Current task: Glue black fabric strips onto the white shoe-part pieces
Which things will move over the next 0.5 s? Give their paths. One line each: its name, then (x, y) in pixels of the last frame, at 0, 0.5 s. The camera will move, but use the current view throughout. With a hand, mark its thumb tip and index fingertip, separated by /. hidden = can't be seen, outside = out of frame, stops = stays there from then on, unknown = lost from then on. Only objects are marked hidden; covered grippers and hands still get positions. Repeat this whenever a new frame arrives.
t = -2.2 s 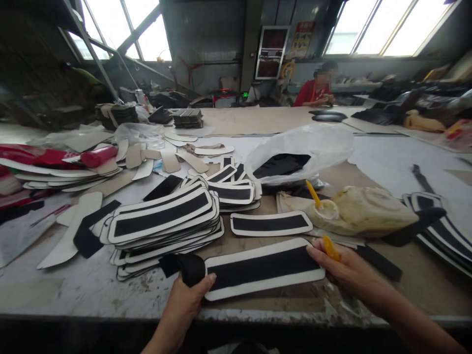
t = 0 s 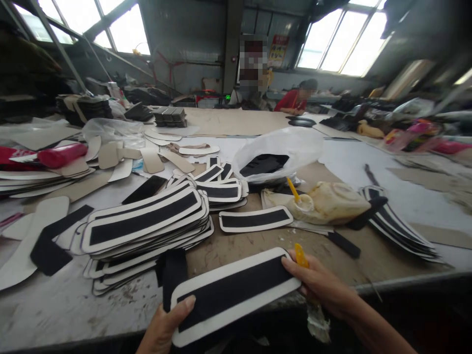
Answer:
right hand: (283, 258)/(293, 274) (285, 251)/(291, 259)

